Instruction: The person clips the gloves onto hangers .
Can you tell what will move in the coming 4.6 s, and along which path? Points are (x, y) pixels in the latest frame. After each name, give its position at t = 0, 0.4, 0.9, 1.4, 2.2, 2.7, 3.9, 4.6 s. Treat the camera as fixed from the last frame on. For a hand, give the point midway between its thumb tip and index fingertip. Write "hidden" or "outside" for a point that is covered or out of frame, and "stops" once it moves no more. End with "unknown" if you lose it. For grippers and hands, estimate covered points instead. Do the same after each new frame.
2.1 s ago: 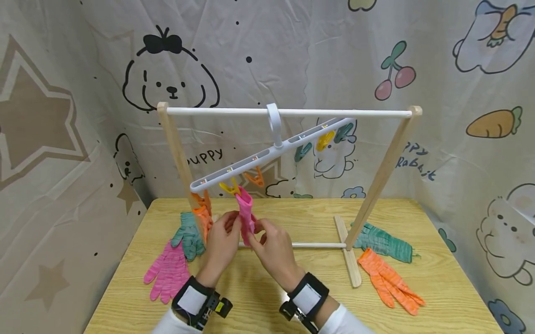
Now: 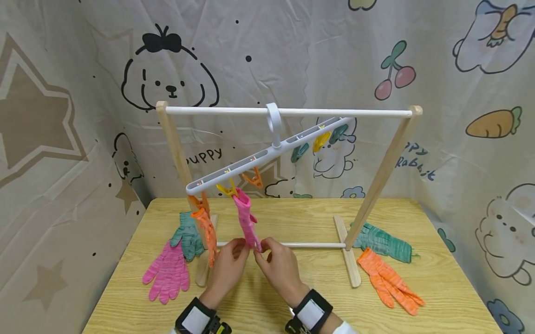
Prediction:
left hand: (246, 239) (246, 242) (244, 250) (245, 255) (244, 262) (241, 265) (227, 267) (210, 264)
right hand: (253, 246) (254, 248) (256, 252) (259, 258) (261, 266) (258, 269) (248, 277) (241, 280)

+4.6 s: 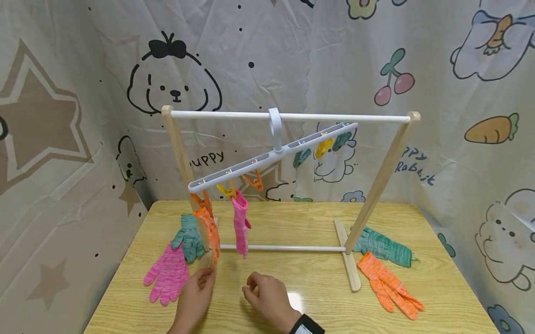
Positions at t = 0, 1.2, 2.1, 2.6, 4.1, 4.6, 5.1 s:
pink knit glove: (170, 274) (170, 274) (168, 265) (167, 270) (177, 292) (178, 284) (180, 277)
left hand: (210, 266) (182, 259) (172, 263) (170, 268) (169, 279) (170, 268) (173, 262)
right hand: (241, 282) (233, 287) (233, 289) (234, 290) (233, 288) (233, 284) (235, 283)

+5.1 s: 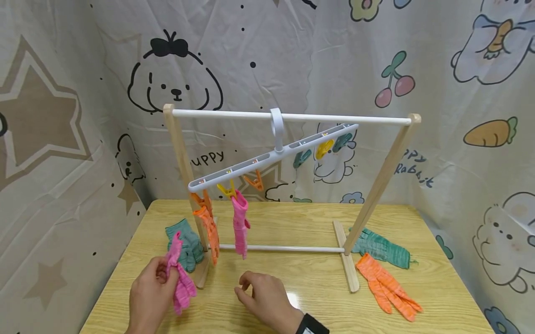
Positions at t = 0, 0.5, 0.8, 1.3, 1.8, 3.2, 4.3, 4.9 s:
pink knit glove: (180, 276) (185, 271) (189, 271) (197, 269) (207, 265) (246, 257) (265, 251) (267, 248)
left hand: (172, 261) (178, 259) (182, 258) (189, 257) (198, 254) (237, 245) (256, 242) (257, 238)
right hand: (234, 283) (237, 281) (242, 278) (250, 272) (255, 268) (272, 258) (277, 255) (277, 246)

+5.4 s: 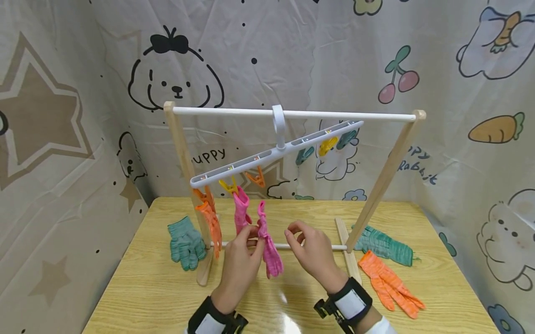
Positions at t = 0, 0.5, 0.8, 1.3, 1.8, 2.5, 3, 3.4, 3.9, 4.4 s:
pink knit glove: (267, 242) (265, 241) (264, 240) (264, 239) (263, 238) (263, 232) (263, 230) (260, 226) (262, 222) (262, 220)
left hand: (259, 233) (257, 231) (257, 231) (256, 229) (257, 229) (256, 223) (255, 221) (252, 218) (253, 214) (254, 210)
right hand: (279, 229) (275, 208) (261, 188) (248, 181) (244, 175) stops

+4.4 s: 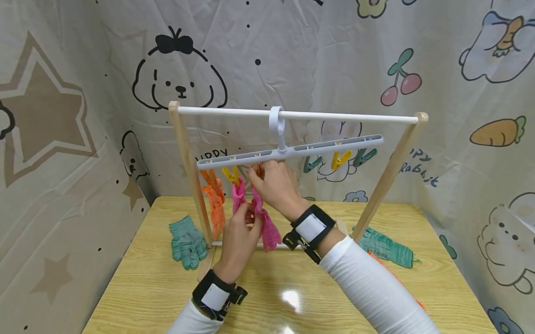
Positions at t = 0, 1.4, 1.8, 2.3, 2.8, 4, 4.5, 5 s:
pink knit glove: (264, 220) (265, 220) (265, 221) (264, 220) (262, 222) (261, 206) stops
left hand: (256, 210) (255, 206) (255, 206) (255, 206) (253, 207) (254, 213) (254, 220) (253, 227)
right hand: (251, 174) (245, 174) (244, 174) (246, 177) (249, 180) (254, 206) (260, 217) (263, 226)

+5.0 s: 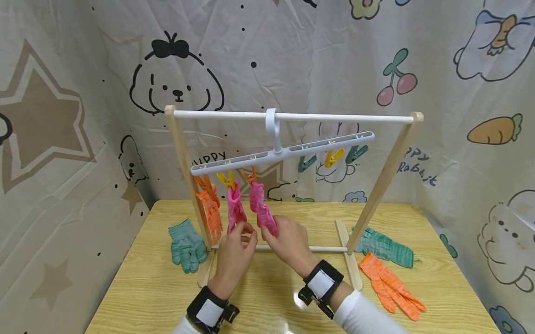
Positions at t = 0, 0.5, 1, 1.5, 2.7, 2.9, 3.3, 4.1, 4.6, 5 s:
orange knit glove: (390, 287) (390, 287) (390, 287) (390, 287) (390, 287) (390, 287) (390, 287) (390, 287) (383, 275) (384, 277)
left hand: (252, 229) (251, 237) (249, 245) (249, 253) (270, 269) (275, 272) (283, 275) (295, 282) stops
right hand: (261, 228) (267, 239) (270, 247) (273, 258) (299, 268) (305, 267) (316, 270) (349, 270) (367, 269) (370, 276)

